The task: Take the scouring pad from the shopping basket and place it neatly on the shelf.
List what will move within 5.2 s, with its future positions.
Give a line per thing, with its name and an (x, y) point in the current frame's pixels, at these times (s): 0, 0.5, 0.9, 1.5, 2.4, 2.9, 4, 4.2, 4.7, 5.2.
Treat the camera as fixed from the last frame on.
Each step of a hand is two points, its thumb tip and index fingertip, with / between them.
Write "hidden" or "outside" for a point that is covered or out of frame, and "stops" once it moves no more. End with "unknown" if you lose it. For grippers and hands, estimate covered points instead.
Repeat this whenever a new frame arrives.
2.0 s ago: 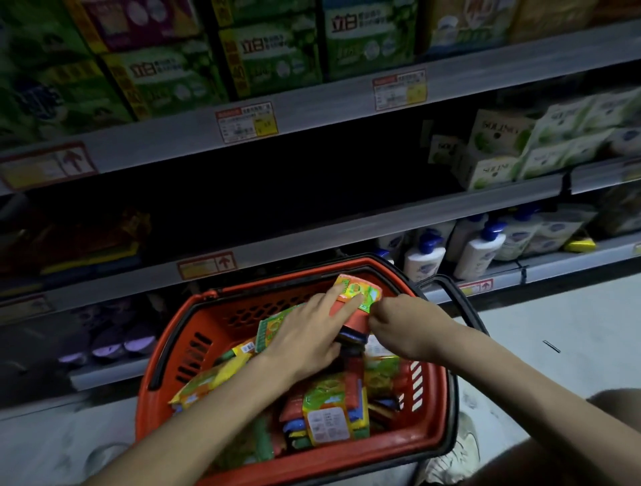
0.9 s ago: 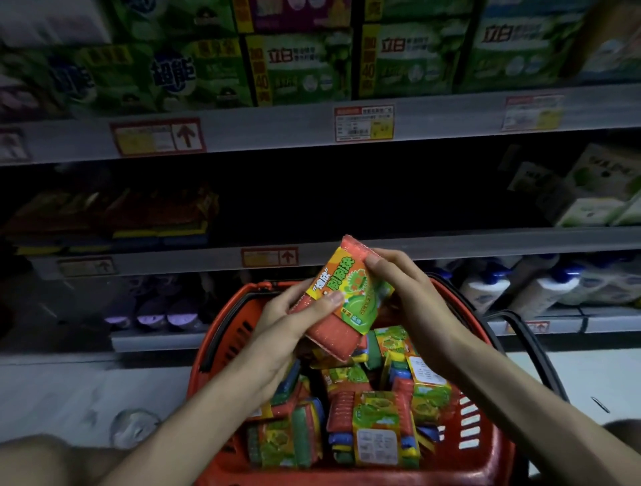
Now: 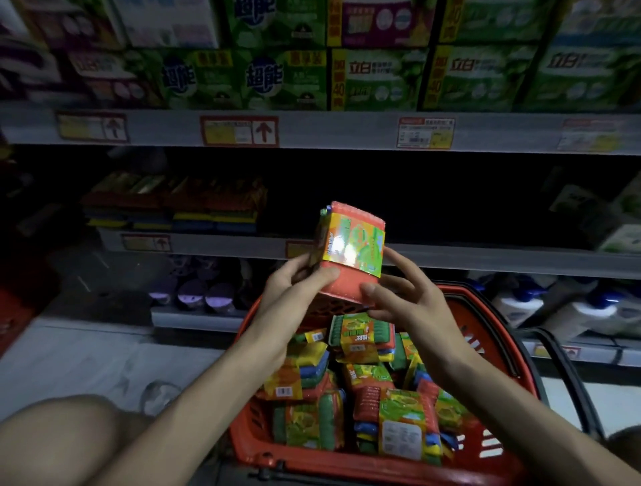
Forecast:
red-topped scouring pad pack: (350, 255) (291, 279) (288, 273) (272, 252) (287, 256) (284, 251) (296, 201) (296, 200) (286, 203) (282, 200)
red-topped scouring pad pack: (296, 371) (276, 376) (304, 350) (344, 303) (355, 332) (318, 337) (282, 310) (284, 299) (282, 291) (277, 275)
left hand: (337, 267)/(331, 253) (272, 286)/(272, 287) (271, 278)/(267, 280) (263, 272)/(258, 267) (263, 270)/(258, 270) (255, 268)/(256, 268) (269, 210)/(263, 212) (268, 209)/(263, 212) (257, 220)/(258, 238) (251, 221)/(256, 216)
right hand: (371, 284)/(379, 247) (310, 407)/(282, 351) (311, 372)/(317, 321) (373, 298)/(355, 279) (338, 298)/(353, 286) (305, 339)/(306, 271) (274, 268)/(298, 226) (277, 258)/(301, 221) (272, 253)/(298, 219) (270, 240)/(285, 217)

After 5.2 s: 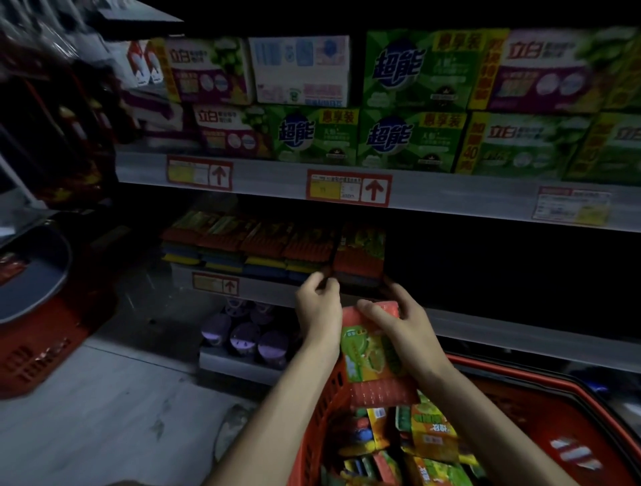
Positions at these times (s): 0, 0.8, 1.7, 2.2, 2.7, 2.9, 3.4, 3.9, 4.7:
red-topped scouring pad pack: (376, 354) (383, 351) (544, 398) (521, 378) (481, 331) (477, 322) (442, 303) (433, 270) (414, 265)
left hand: (332, 277)/(337, 271) (321, 269)/(333, 282) (538, 406)/(516, 401) (540, 377)/(525, 372) (483, 329)/(472, 329) (484, 323)/(450, 311) (433, 322)/(411, 316) (410, 287)/(404, 279) (389, 287)/(394, 278)
right hand: (358, 304)/(377, 280) (370, 301)/(384, 274) (572, 337)/(545, 326) (561, 322)/(528, 332) (543, 358)/(545, 316) (519, 366)/(529, 330) (484, 345)/(491, 320) (449, 309)/(463, 291) (436, 306)/(442, 276)

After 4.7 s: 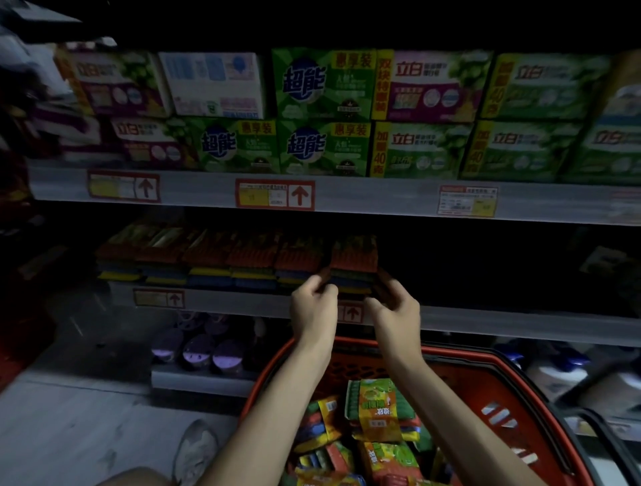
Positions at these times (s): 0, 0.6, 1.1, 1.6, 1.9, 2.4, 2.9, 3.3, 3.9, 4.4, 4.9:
red-topped scouring pad pack with white label: outside outside outside outside outside outside outside outside outside (483, 448) (519, 445)
green and blue scouring pad pack: (325, 481) (325, 481) (325, 481) (325, 481) (325, 481) (325, 481) (325, 481) outside outside (352, 474) (360, 433)
left hand: (329, 286)/(333, 276) (336, 284)/(329, 273) (328, 293)/(332, 283) (323, 291)/(328, 280) (331, 294)/(336, 285) (383, 391)/(385, 352) (378, 455)/(382, 406) outside/(360, 468) outside/(342, 453) (380, 455)/(337, 410) (417, 463)/(433, 435)
right hand: (370, 299)/(374, 270) (359, 291)/(374, 269) (367, 274)/(373, 272) (367, 279)/(368, 277) (373, 282)/(380, 294) (424, 396)/(421, 344) outside/(485, 458) outside outside/(426, 458) (477, 470)/(494, 416) (508, 458)/(523, 398)

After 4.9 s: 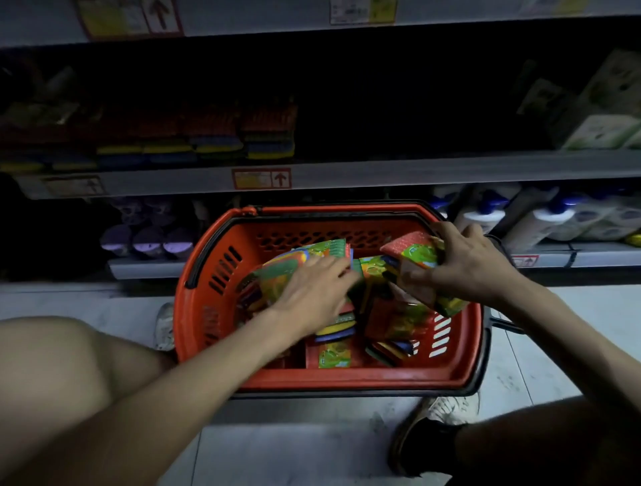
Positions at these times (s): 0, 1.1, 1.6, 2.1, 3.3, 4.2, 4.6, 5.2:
red-topped scouring pad pack with white label: (423, 269) (416, 274) (402, 259) (371, 254) (352, 210) (345, 205) (343, 206) (340, 195)
green and blue scouring pad pack: (283, 276) (256, 289) stops
red-topped scouring pad pack: hidden (348, 231) (317, 185) (320, 165) (337, 115) (328, 120) stops
left hand: (338, 293)/(353, 272) (341, 215)/(321, 198) (288, 171)/(282, 155) (299, 163)/(280, 161) (312, 148)/(306, 122) (315, 155)/(296, 138) (315, 140)/(290, 133) (313, 137)/(290, 135)
right hand: (404, 273)/(430, 231) (399, 302)/(397, 235) (380, 253)/(386, 215) (344, 223)/(351, 200) (338, 176)/(349, 117) (327, 167)/(346, 136) (326, 169)/(340, 134) (328, 158)/(331, 129)

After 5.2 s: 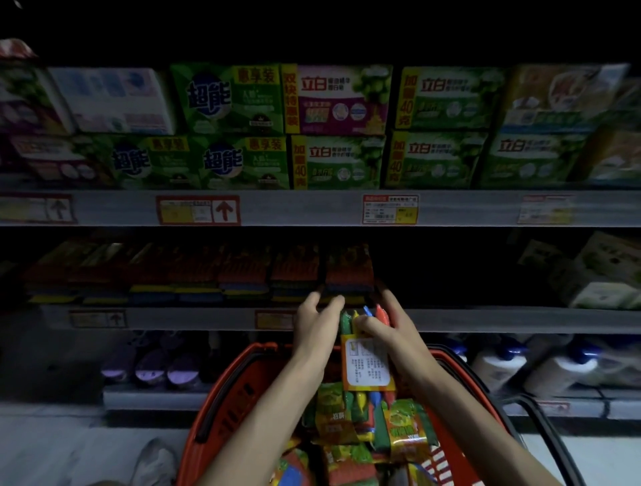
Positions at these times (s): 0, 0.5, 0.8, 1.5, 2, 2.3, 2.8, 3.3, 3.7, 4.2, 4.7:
red-topped scouring pad pack with white label: (367, 356) (372, 357) (376, 360) (406, 361) (428, 359) (443, 328) (439, 306) (418, 277) (410, 269) (400, 272) (399, 272)
left hand: (340, 295)/(316, 285) (333, 301)/(317, 289) (348, 318)/(352, 314) (409, 354)/(396, 345) (400, 330)/(384, 325) (426, 363)/(414, 347) (437, 355)/(419, 319) (411, 326)/(402, 293) (398, 316)/(381, 288) (398, 314)/(373, 289) (394, 306)/(370, 289)
right hand: (356, 321)/(358, 290) (359, 320)/(362, 287) (366, 328)/(382, 285) (449, 345)/(444, 316) (470, 359)/(465, 334) (480, 347)/(485, 342) (469, 336)/(467, 332) (441, 309)/(444, 301) (429, 309)/(433, 296) (419, 312)/(427, 286) (417, 305)/(422, 286)

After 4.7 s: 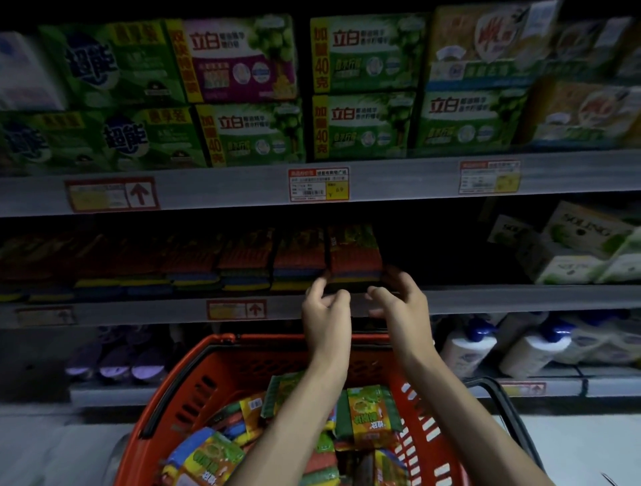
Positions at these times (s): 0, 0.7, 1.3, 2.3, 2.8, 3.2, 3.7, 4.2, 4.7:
green and blue scouring pad pack: (202, 460) (202, 460) (202, 460) (202, 460) outside outside outside stops
red-topped scouring pad pack: (319, 461) (319, 461) (319, 461) (319, 461) (319, 461) (319, 461) (319, 461) (319, 462) (285, 447)
left hand: (343, 290)/(321, 273) (329, 292)/(325, 275) (328, 304)/(325, 285) (238, 462)/(243, 397) outside/(221, 456) outside/(230, 443) (280, 481)/(285, 445) (300, 480)/(308, 428) (271, 463)/(284, 404)
right hand: (366, 287)/(376, 268) (368, 294)/(372, 268) (371, 304)/(374, 273) (320, 461)/(308, 396) (306, 438)/(290, 384) (317, 429)/(303, 377) outside/(348, 463) outside outside/(342, 482)

